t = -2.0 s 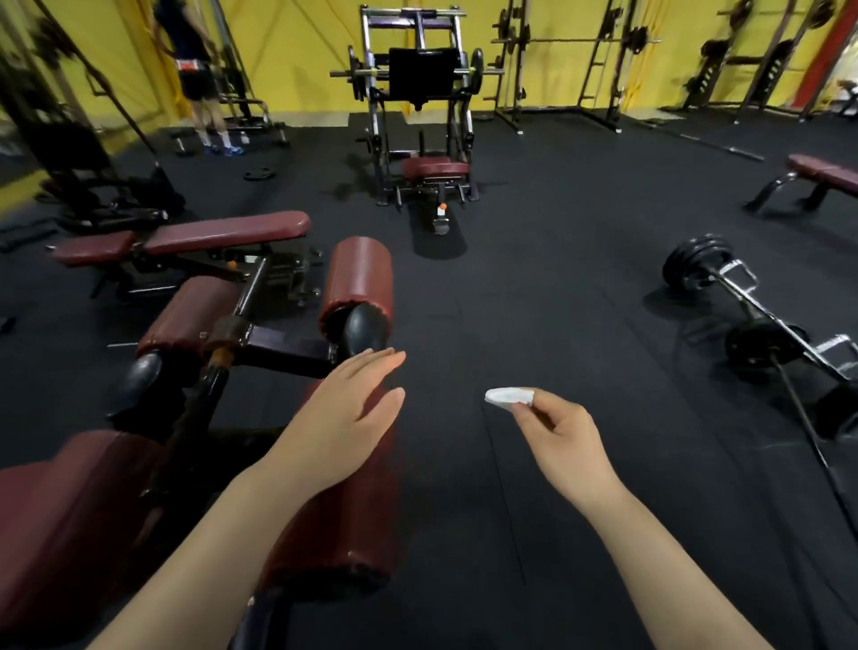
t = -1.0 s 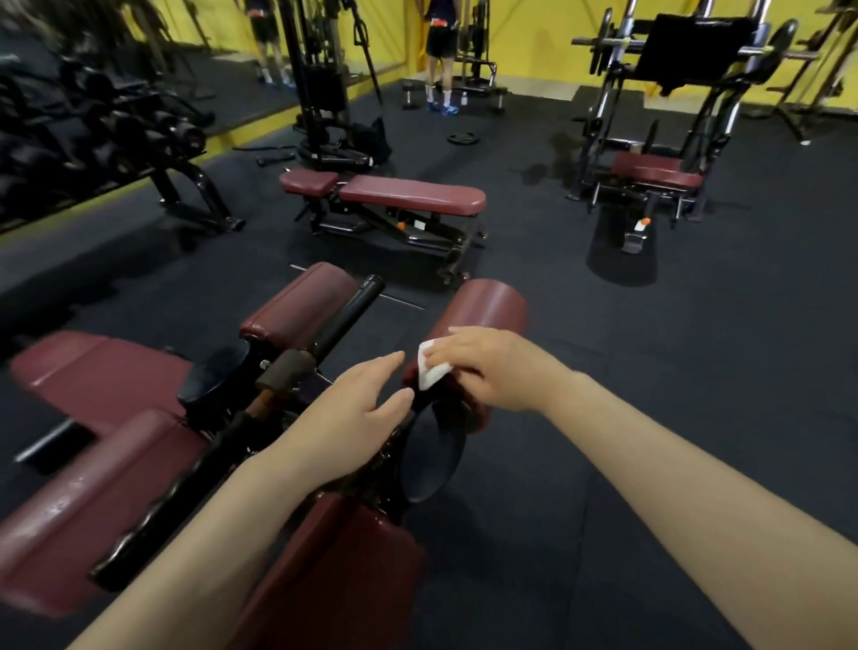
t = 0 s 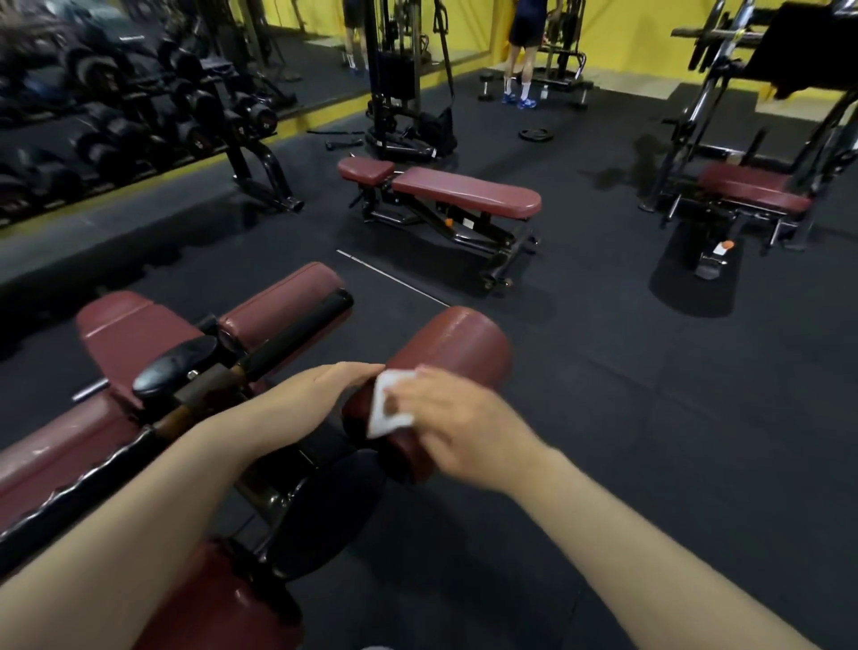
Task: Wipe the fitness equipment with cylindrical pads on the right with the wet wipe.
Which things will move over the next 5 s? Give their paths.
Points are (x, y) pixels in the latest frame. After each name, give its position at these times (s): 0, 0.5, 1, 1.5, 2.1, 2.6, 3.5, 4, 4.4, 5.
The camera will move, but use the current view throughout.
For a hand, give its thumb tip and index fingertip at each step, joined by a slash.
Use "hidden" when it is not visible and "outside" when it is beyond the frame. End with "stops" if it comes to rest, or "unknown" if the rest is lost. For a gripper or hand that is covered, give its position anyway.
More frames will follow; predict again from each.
white wet wipe: (389, 403) (451, 318) (398, 398) (421, 384) (396, 412) (399, 412) (383, 397) (478, 326) (222, 465) outside
left hand: (363, 367)/(398, 371) (362, 344)/(392, 355) (366, 342)/(395, 359) (374, 359)/(399, 366) (385, 361)/(394, 367) (381, 363)/(398, 367) (364, 366)/(391, 380) (330, 392)/(353, 372) (63, 566)/(127, 489) outside
right hand: (434, 414)/(401, 408) (474, 333)/(450, 319) (435, 413)/(399, 398) (457, 404)/(424, 386) (430, 427)/(394, 409) (441, 426)/(405, 411) (426, 399)/(394, 387) (497, 332)/(492, 348) (249, 457)/(257, 507) outside

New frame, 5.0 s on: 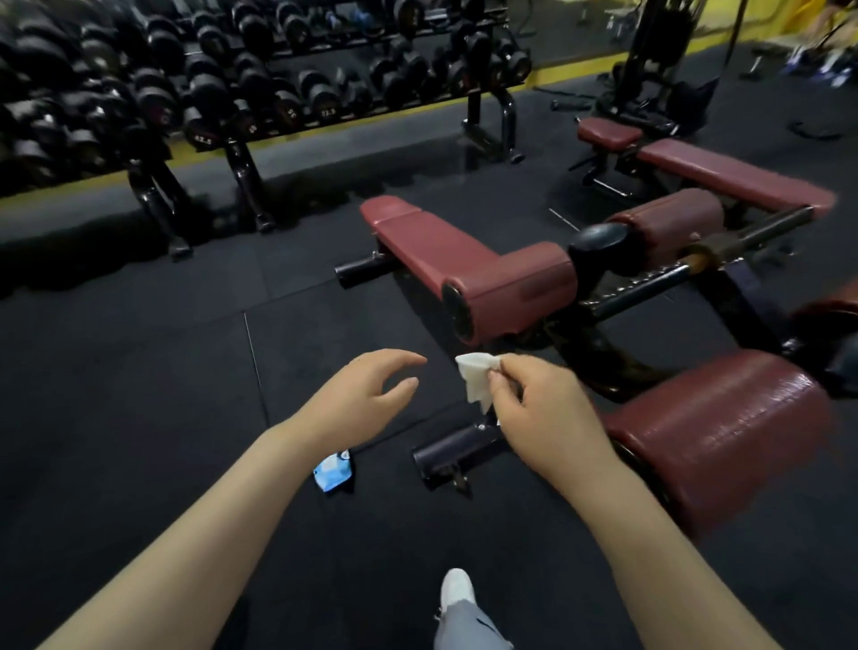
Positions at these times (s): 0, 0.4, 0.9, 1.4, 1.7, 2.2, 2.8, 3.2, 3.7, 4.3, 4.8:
white wet wipe: (477, 377) (456, 326) (521, 301) (552, 263) (499, 289) (480, 298) (475, 266) (487, 260) (480, 258) (455, 270) (453, 281)
left hand: (415, 376)/(429, 355) (414, 319)/(430, 303) (485, 255)/(508, 250) (493, 229)/(528, 228) (511, 239)/(545, 242) (516, 269)/(543, 284) (479, 245)/(515, 250) (475, 248)/(504, 253) (465, 262)/(493, 260) (471, 277)/(491, 294) (470, 266)/(495, 261)
right hand: (497, 372)/(508, 395) (470, 327)/(462, 339) (532, 300)/(521, 315) (545, 280)/(554, 261) (490, 311)/(502, 285) (480, 313)/(476, 293) (487, 274)/(482, 262) (493, 282)/(485, 259) (491, 278)/(477, 259) (472, 285)/(456, 274) (470, 297)/(454, 281)

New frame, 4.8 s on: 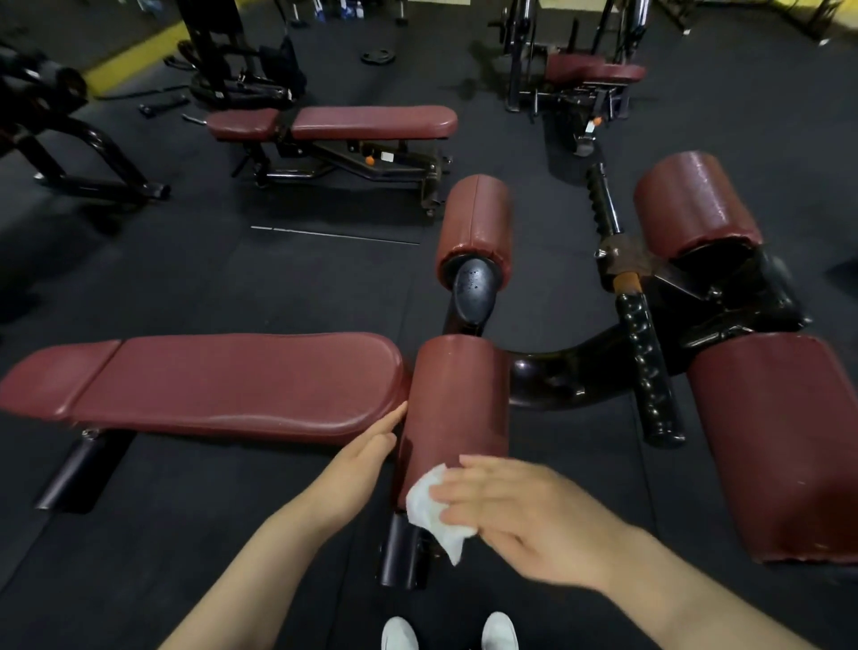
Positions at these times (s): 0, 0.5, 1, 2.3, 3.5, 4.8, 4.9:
white wet wipe: (437, 511) (427, 505) (424, 496) (448, 354) (474, 355) (477, 232) (479, 227)
left hand: (387, 440)/(406, 406) (378, 431)/(410, 408) (387, 442)/(425, 438) (399, 419)/(411, 421) (397, 364)/(407, 334) (412, 246)/(433, 229) (419, 230)/(439, 217)
right hand: (481, 510)/(442, 513) (474, 501)/(435, 494) (475, 489)/(432, 482) (481, 369)/(455, 349) (496, 350)/(473, 344) (483, 224)/(480, 218) (484, 220)/(481, 214)

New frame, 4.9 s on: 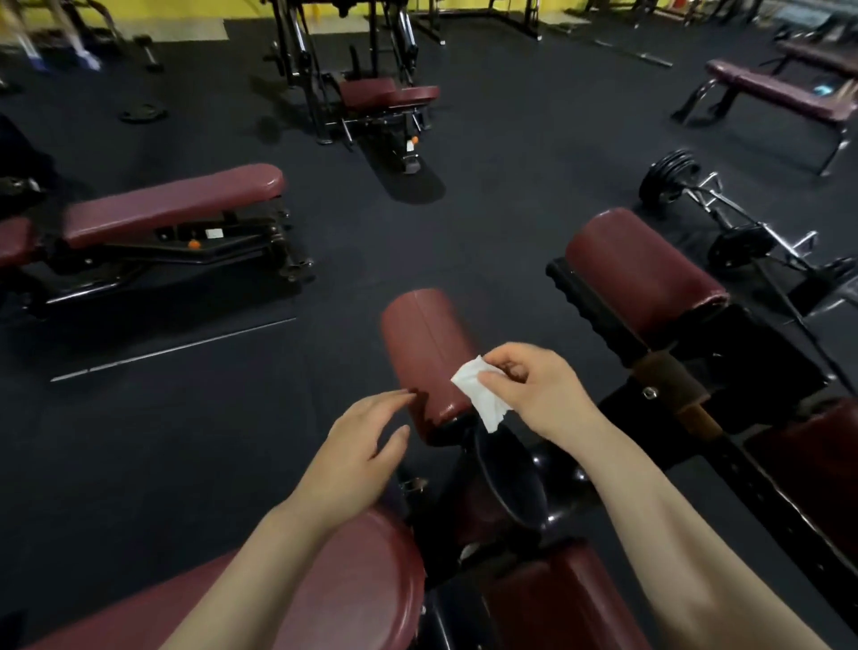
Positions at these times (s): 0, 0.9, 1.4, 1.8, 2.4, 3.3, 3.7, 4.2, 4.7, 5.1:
white wet wipe: (481, 390) (471, 381) (412, 296) (416, 340) (435, 374) (404, 286) (471, 367) (457, 361) (416, 288) (461, 354)
left hand: (406, 422)/(417, 387) (429, 358)/(444, 325) (413, 381)/(420, 344) (396, 408)/(401, 358) (400, 400)/(398, 339) (384, 416)/(388, 361) (408, 397)/(416, 322) (389, 411)/(399, 337) (380, 428)/(394, 374) (398, 385)/(406, 316)
right hand: (481, 377)/(478, 375) (473, 369)/(481, 377) (419, 284)/(425, 294) (423, 318)/(430, 329) (448, 355)/(452, 366) (412, 269)/(420, 275) (476, 353)/(485, 368) (466, 349)/(471, 359) (427, 278)/(432, 279) (469, 333)/(476, 355)

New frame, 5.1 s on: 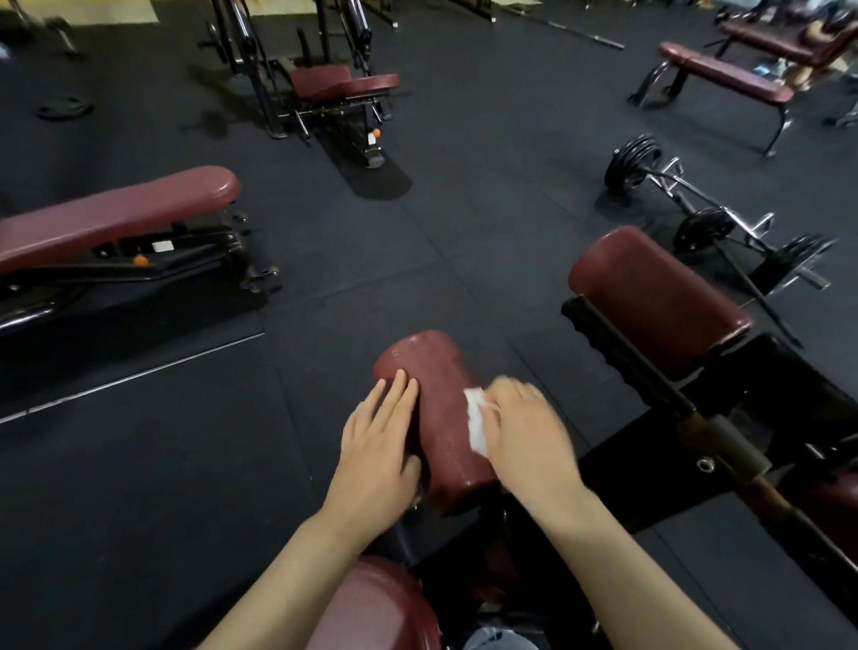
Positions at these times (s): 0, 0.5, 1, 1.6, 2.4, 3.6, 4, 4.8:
white wet wipe: (477, 420) (494, 452) (448, 354) (430, 325) (417, 326) (457, 466) (482, 498) outside
left hand: (405, 458)/(408, 374) (390, 473)/(395, 390) (381, 469)/(389, 395) (371, 466)/(401, 387) (395, 456)/(418, 371) (380, 461)/(398, 376) (393, 476)/(395, 407) outside
right hand: (486, 396)/(493, 419) (505, 433)/(515, 453) (460, 338)/(466, 350) (437, 312)/(442, 320) (428, 312)/(434, 320) (472, 443)/(486, 471) (499, 477)/(501, 492) outside

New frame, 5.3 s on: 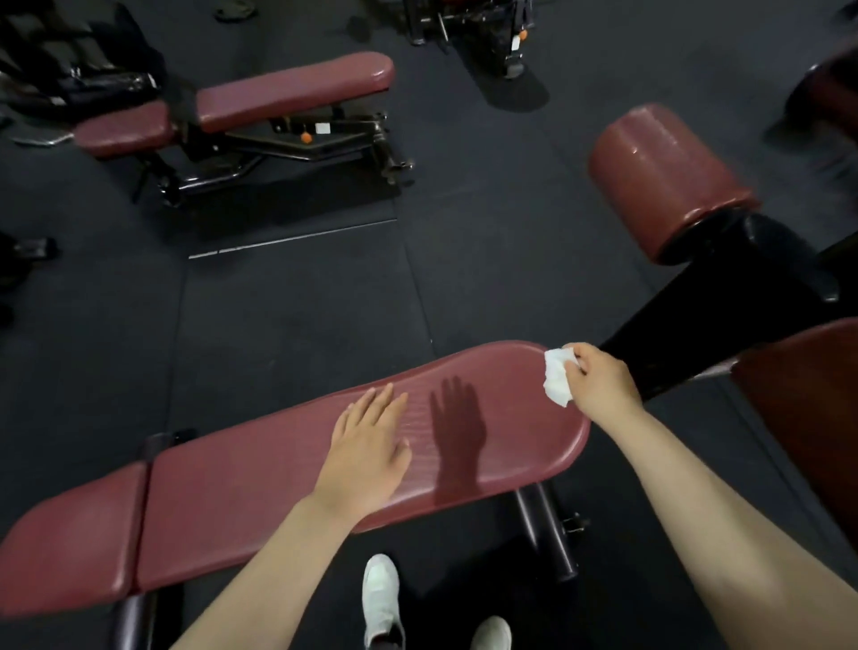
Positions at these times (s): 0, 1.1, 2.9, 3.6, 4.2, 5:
white wet wipe: (559, 375) (336, 413) (343, 431) (344, 453) (473, 423) (451, 445)
left hand: (406, 431)/(403, 382) (331, 458)/(324, 424) (332, 494)/(317, 457) (339, 517)/(325, 478) (368, 533)/(354, 493) (350, 542)/(340, 500)
right hand: (575, 362)/(564, 353) (333, 439)/(329, 440) (344, 446)/(331, 435) (354, 471)/(343, 465) (481, 454)/(467, 440) (451, 479)/(439, 467)

